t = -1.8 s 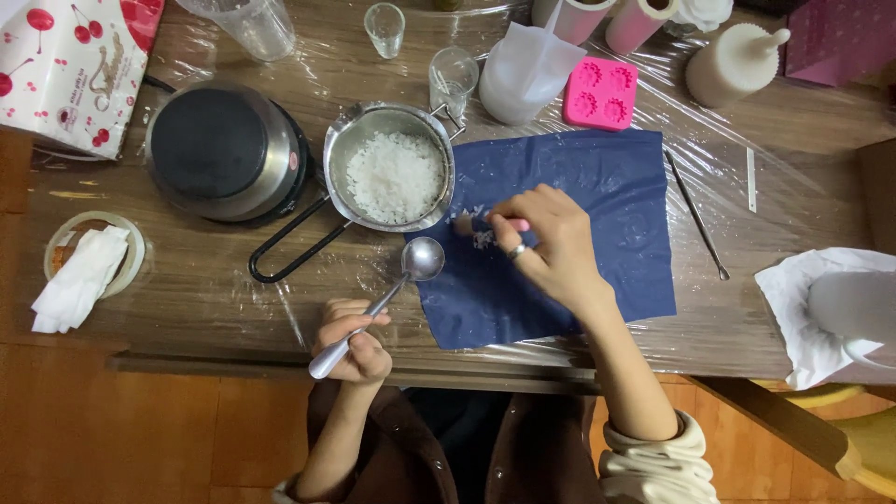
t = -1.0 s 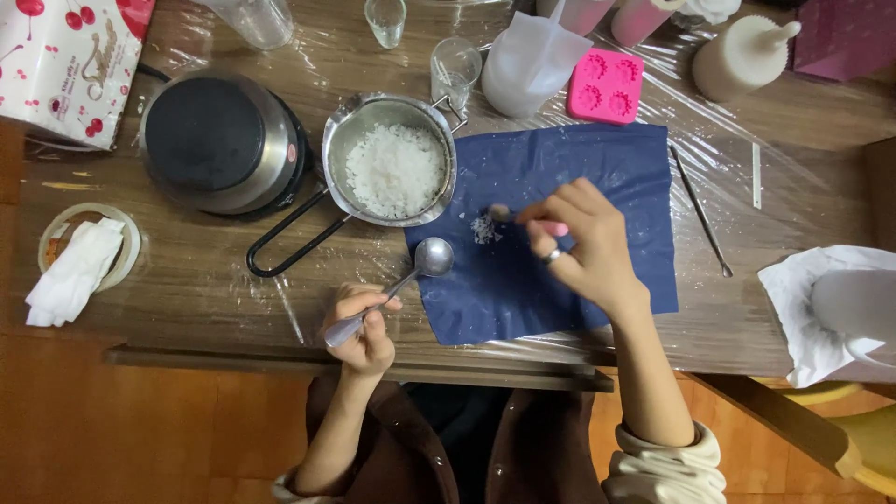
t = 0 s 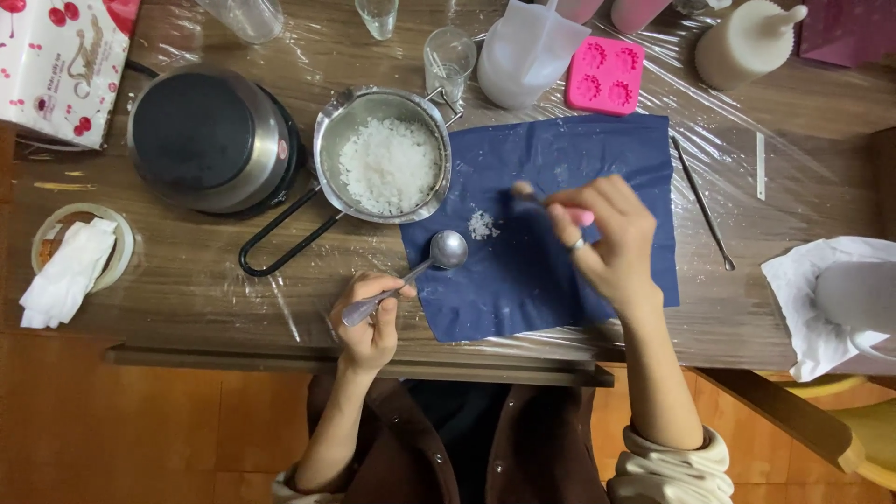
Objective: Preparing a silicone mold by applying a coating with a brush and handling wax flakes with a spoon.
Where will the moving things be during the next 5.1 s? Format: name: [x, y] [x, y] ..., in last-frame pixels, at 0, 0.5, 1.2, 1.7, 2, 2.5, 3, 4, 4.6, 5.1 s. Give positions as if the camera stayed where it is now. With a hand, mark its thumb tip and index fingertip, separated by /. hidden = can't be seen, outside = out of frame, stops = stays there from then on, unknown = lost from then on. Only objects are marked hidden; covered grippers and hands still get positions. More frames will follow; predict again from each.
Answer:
metal spoon: [413, 274] [417, 272] [406, 277] [404, 281] [397, 278] [391, 283] [390, 284] [342, 240] [344, 231] [356, 234]
pink-handled brush: [554, 206] [493, 256] [540, 228] [477, 257] [505, 211] [537, 213] [502, 235] [419, 216] [423, 219] [441, 219]
left hand: [392, 295]/[406, 286] [392, 291]/[405, 283] [383, 301]/[397, 289] [374, 307]/[392, 297] [367, 304]/[385, 294] [360, 309]/[377, 298] [358, 310]/[377, 299] [318, 289]/[338, 268] [330, 277]/[349, 256] [335, 293]/[350, 270]
right hand: [549, 209]/[545, 208] [482, 261]/[486, 258] [533, 228]/[533, 232] [467, 257]/[473, 261] [494, 217]/[502, 214] [526, 214]/[532, 218] [497, 241]/[497, 241] [429, 236]/[416, 220] [429, 240]/[418, 228] [439, 234]/[431, 222]

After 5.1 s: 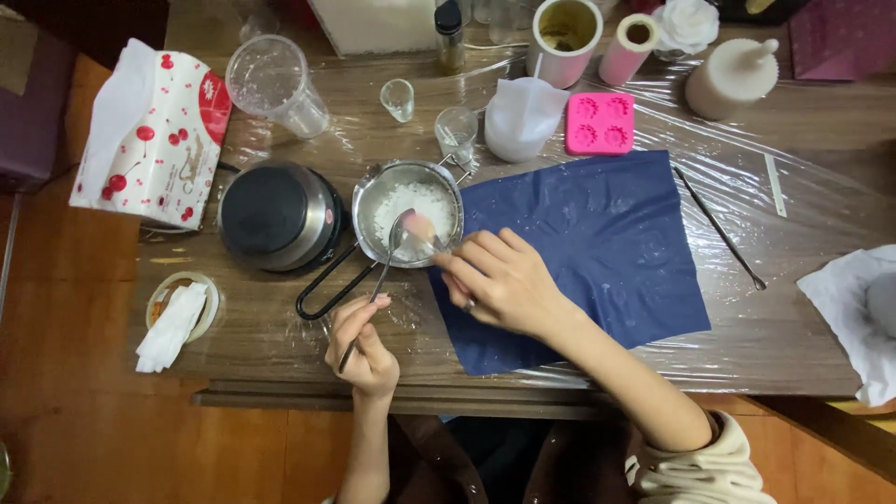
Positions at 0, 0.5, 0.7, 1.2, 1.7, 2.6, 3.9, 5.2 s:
metal spoon: [382, 277] [382, 273] [387, 275] [389, 275] [403, 282] [399, 287] [449, 323] [490, 294]
pink-handled brush: [448, 259] [454, 259] [453, 256] [459, 255] [450, 272] [447, 219] [542, 213] [574, 279]
left hand: [366, 327]/[379, 308] [368, 325]/[380, 305] [387, 319]/[402, 303] [384, 317]/[409, 304] [402, 323]/[425, 310] [396, 331]/[414, 320] [444, 383]/[450, 365] [496, 363]/[491, 328]
right hand: [447, 271]/[441, 262] [467, 280]/[455, 268] [454, 268]/[447, 252] [470, 278]/[455, 256] [460, 290]/[446, 275] [455, 231]/[446, 217] [554, 236]/[542, 222] [657, 485]/[646, 475]

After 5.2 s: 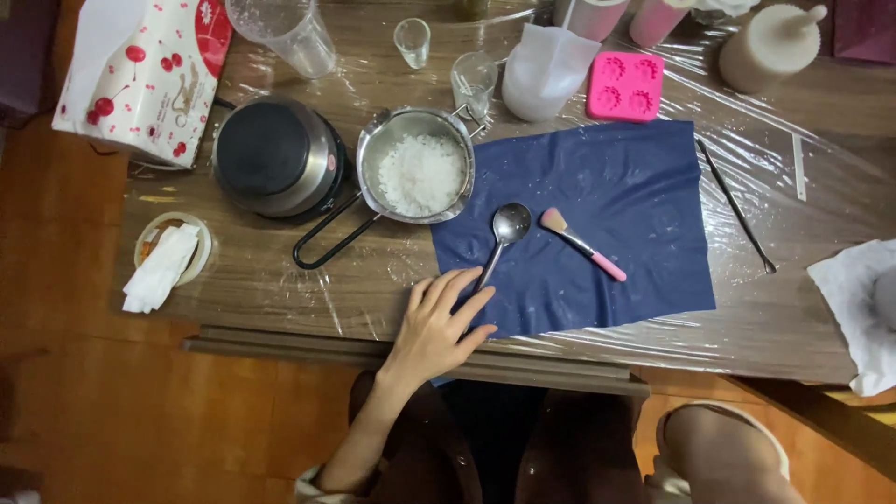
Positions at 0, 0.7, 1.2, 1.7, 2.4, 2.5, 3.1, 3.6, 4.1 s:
left hand: [496, 324]/[494, 288] [433, 198]/[432, 177] [410, 167]/[406, 159] [439, 201]/[428, 145] [397, 160]/[405, 162] [399, 158]/[408, 157] [436, 200]/[431, 156] [413, 158]/[415, 159] [423, 208]/[422, 150]

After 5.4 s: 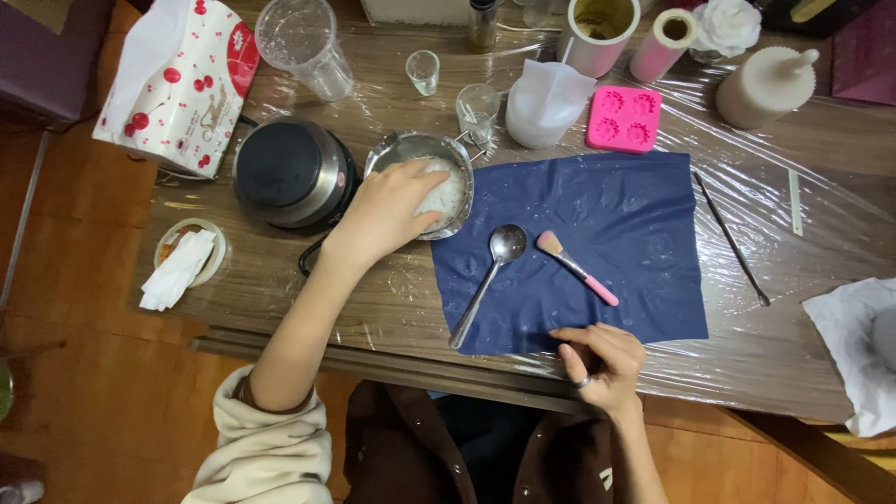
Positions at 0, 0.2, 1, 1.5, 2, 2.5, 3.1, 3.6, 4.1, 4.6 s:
pink-handled brush: [577, 269] [577, 269] [577, 269] [577, 269] [574, 267] [577, 271] [657, 292] [568, 300] [568, 307] [627, 292]
translucent finned silicone mold piece: [550, 95] [550, 95] [550, 95] [550, 95] [550, 95] [550, 95] [569, 136] [500, 245] [510, 246] [516, 257]
left hand: [437, 213]/[446, 171] [438, 200]/[436, 186] [407, 182]/[426, 167] [400, 189]/[429, 150] [418, 200]/[425, 182] [524, 139]/[521, 98] [559, 125]/[535, 112] [498, 240]/[477, 242] [503, 245]/[491, 242] [505, 255]/[505, 248]
right hand: [563, 342]/[554, 338] [561, 344]/[554, 339] [561, 330]/[554, 328] [605, 289]/[600, 294] [585, 279]/[592, 267] [582, 279]/[592, 279] [671, 291]/[671, 294] [561, 300]/[552, 291] [575, 320]/[564, 308] [634, 279]/[610, 285]

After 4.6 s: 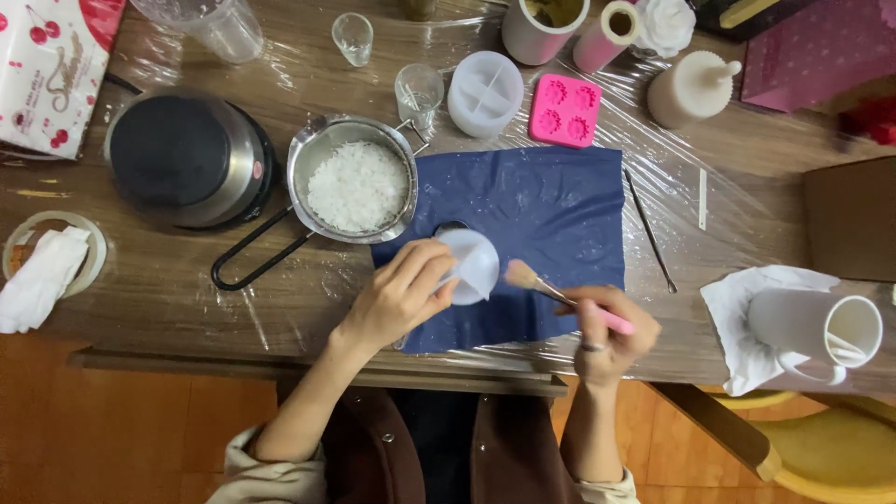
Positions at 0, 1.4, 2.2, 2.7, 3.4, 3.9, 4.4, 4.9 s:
pink-handled brush: [568, 300] [515, 296] [512, 293] [507, 317] [525, 315] [505, 312] [551, 285] [514, 334]
translucent finned silicone mold piece: [463, 266] [446, 260] [446, 269] [440, 265] [433, 266] [439, 268] [444, 274] [470, 294]
left hand: [455, 271]/[455, 263] [437, 276]/[445, 272] [438, 289]/[439, 281] [434, 286]/[433, 276] [426, 289]/[425, 276] [431, 292]/[430, 280] [437, 296]/[440, 291] [445, 311]/[447, 303]
right hand: [581, 298]/[557, 298] [523, 303]/[514, 297] [521, 294]/[508, 290] [515, 317]/[507, 310] [525, 317]/[513, 316] [514, 323]/[506, 311] [554, 289]/[542, 283] [509, 313]/[499, 316]

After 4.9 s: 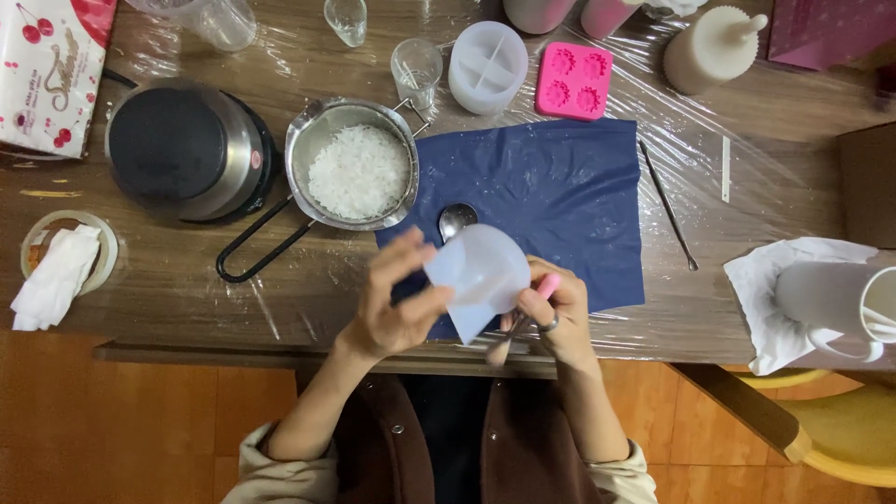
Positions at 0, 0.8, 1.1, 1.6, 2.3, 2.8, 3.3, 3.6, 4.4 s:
pink-handled brush: [524, 318] [604, 294] [551, 298] [518, 305] [536, 327] [517, 324] [533, 290] [516, 301] [536, 288]
translucent finned silicone mold piece: [477, 277] [454, 267] [456, 284] [443, 281] [440, 281] [451, 281] [453, 289] [451, 284] [451, 292]
left hand: [451, 296]/[452, 288] [406, 254]/[426, 233] [412, 266]/[426, 250] [405, 247]/[421, 236] [404, 261]/[417, 273] [435, 274]/[440, 283] stops
right hand: [518, 296]/[508, 300] [666, 302]/[602, 266] [563, 302]/[553, 307] [519, 317]/[518, 312] [538, 333]/[531, 330] [521, 336]/[516, 328] [533, 310]/[526, 304] [526, 329]/[518, 312] [536, 312]/[528, 305]

